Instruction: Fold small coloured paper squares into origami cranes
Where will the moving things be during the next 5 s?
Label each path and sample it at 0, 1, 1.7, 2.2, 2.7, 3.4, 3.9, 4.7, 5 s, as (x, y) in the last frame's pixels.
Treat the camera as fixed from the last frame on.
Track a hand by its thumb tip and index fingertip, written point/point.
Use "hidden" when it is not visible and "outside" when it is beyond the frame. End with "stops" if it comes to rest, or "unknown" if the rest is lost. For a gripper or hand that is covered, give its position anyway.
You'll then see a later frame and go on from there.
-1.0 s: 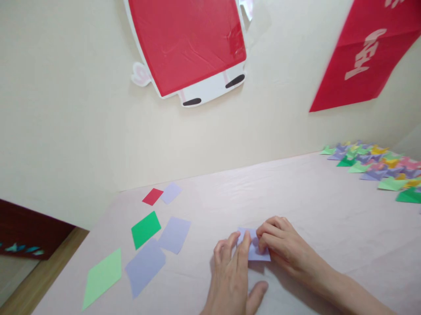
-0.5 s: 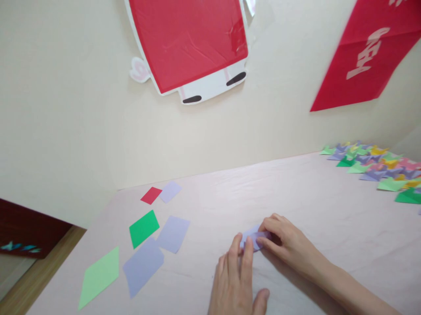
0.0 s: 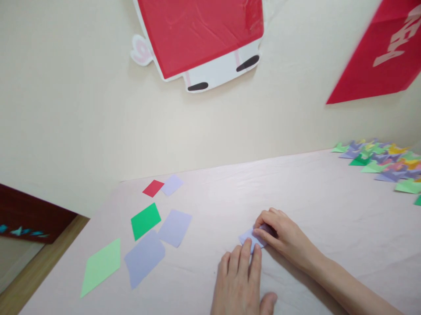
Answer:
left hand: (275, 297)/(257, 247) (276, 298)/(257, 247) (278, 292)/(255, 250) (254, 286)/(245, 255) (252, 253)/(250, 226) (254, 244)/(255, 247) (248, 259)/(255, 262) (279, 302)/(261, 250) (281, 304)/(260, 250)
right hand: (257, 228)/(258, 233) (254, 226)/(257, 232) (258, 241)/(249, 230) (276, 233)/(261, 217) (277, 239)/(266, 217) (276, 240)/(260, 244) (279, 252)/(255, 249) (261, 233)/(260, 237) (260, 231)/(260, 235)

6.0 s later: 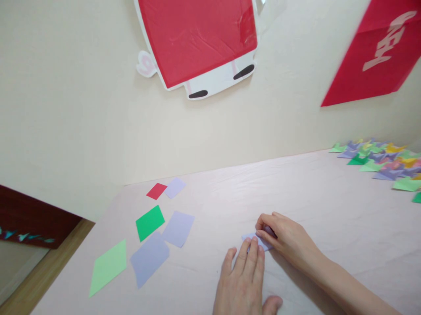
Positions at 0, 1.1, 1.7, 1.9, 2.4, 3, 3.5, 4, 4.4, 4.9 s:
lavender origami paper: (259, 240) (260, 241) (255, 243) (257, 242) (259, 244) (261, 241) (243, 234) (240, 228) (243, 231) (239, 233)
left hand: (283, 301)/(263, 248) (274, 298)/(251, 256) (250, 266)/(245, 240) (250, 255)/(249, 228) (249, 254)/(253, 231) (256, 254)/(239, 218) (242, 236)/(225, 211) (242, 239)/(240, 235) (242, 237)/(235, 230) (235, 233)/(230, 227)
right hand: (261, 230)/(260, 234) (281, 240)/(264, 219) (263, 244)/(257, 235) (263, 247)/(253, 232) (265, 248)/(251, 238) (267, 232)/(260, 228) (252, 233)/(245, 229) (252, 233)/(247, 235) (254, 232)/(249, 228) (252, 236)/(246, 231)

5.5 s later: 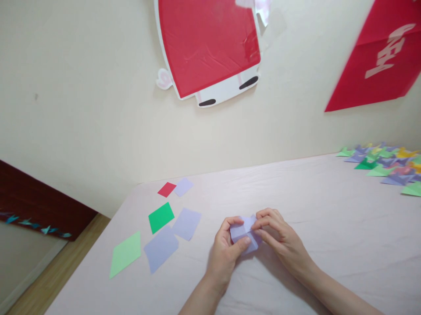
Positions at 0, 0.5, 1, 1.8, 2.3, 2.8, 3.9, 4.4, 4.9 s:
lavender origami paper: (245, 234) (246, 235) (244, 235) (243, 233) (246, 227) (252, 227) (251, 236) stops
left hand: (251, 239)/(242, 223) (250, 237)/(240, 219) (244, 231)/(239, 224) (243, 230)/(245, 231) (244, 231)/(245, 234) (245, 233)/(248, 237) (248, 233)/(248, 239) (254, 236)/(251, 236) (254, 238)/(252, 248)
right hand: (257, 229)/(253, 232) (256, 228)/(255, 233) (250, 235)/(249, 233) (253, 231)/(251, 231) (258, 226)/(260, 233) (260, 234)/(252, 227) (253, 232)/(257, 238) (252, 228)/(254, 233) (252, 227)/(254, 234)

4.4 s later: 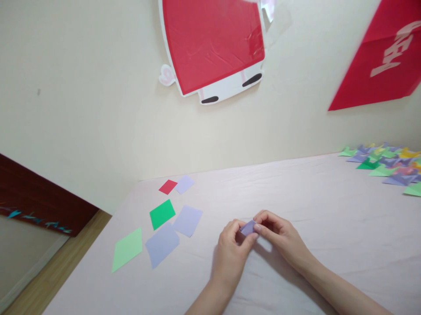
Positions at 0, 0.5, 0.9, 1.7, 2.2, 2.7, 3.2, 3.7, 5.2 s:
left hand: (255, 233)/(252, 234) (255, 235)/(253, 245) (248, 248)/(251, 239) (261, 269)/(254, 243) (257, 269)/(254, 242) (257, 271)/(254, 249) (262, 273)/(256, 241) (263, 273)/(256, 242) (263, 269)/(255, 245)

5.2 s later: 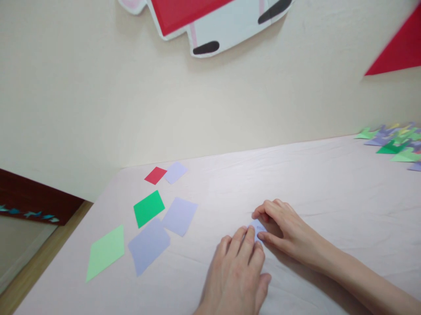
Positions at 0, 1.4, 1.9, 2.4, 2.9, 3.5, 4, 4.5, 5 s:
lavender origami paper: (258, 230) (259, 243) (253, 241) (253, 239) (252, 238) stops
left hand: (271, 274)/(261, 245) (254, 251)/(267, 237) (253, 258)/(255, 248) (247, 243)/(250, 249) (242, 240)/(247, 244) (240, 238)/(246, 240) stops
right hand: (262, 230)/(256, 221) (271, 242)/(266, 241) (266, 238)/(258, 247) (262, 241)/(260, 246) (259, 237)/(260, 243) (263, 235)/(261, 242) (263, 237)/(260, 241) (262, 238)/(259, 240) (266, 237)/(259, 240)

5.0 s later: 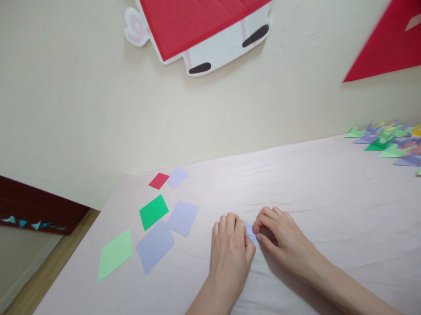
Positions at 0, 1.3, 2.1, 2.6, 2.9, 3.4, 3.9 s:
lavender origami paper: (251, 233) (253, 238) (254, 238) (248, 242) (255, 228) (260, 223) (260, 222)
left hand: (238, 235)/(246, 235) (238, 249)/(250, 235) (242, 249)/(249, 228) (242, 250)/(249, 229) (253, 231)/(252, 232) (244, 247)/(259, 232) (254, 254)/(265, 234)
right hand: (264, 233)/(257, 236) (264, 231)/(254, 234) (268, 231)/(257, 232) (263, 245)/(260, 242) (264, 232)/(260, 230) (270, 226)/(266, 233) (270, 222)/(271, 229)

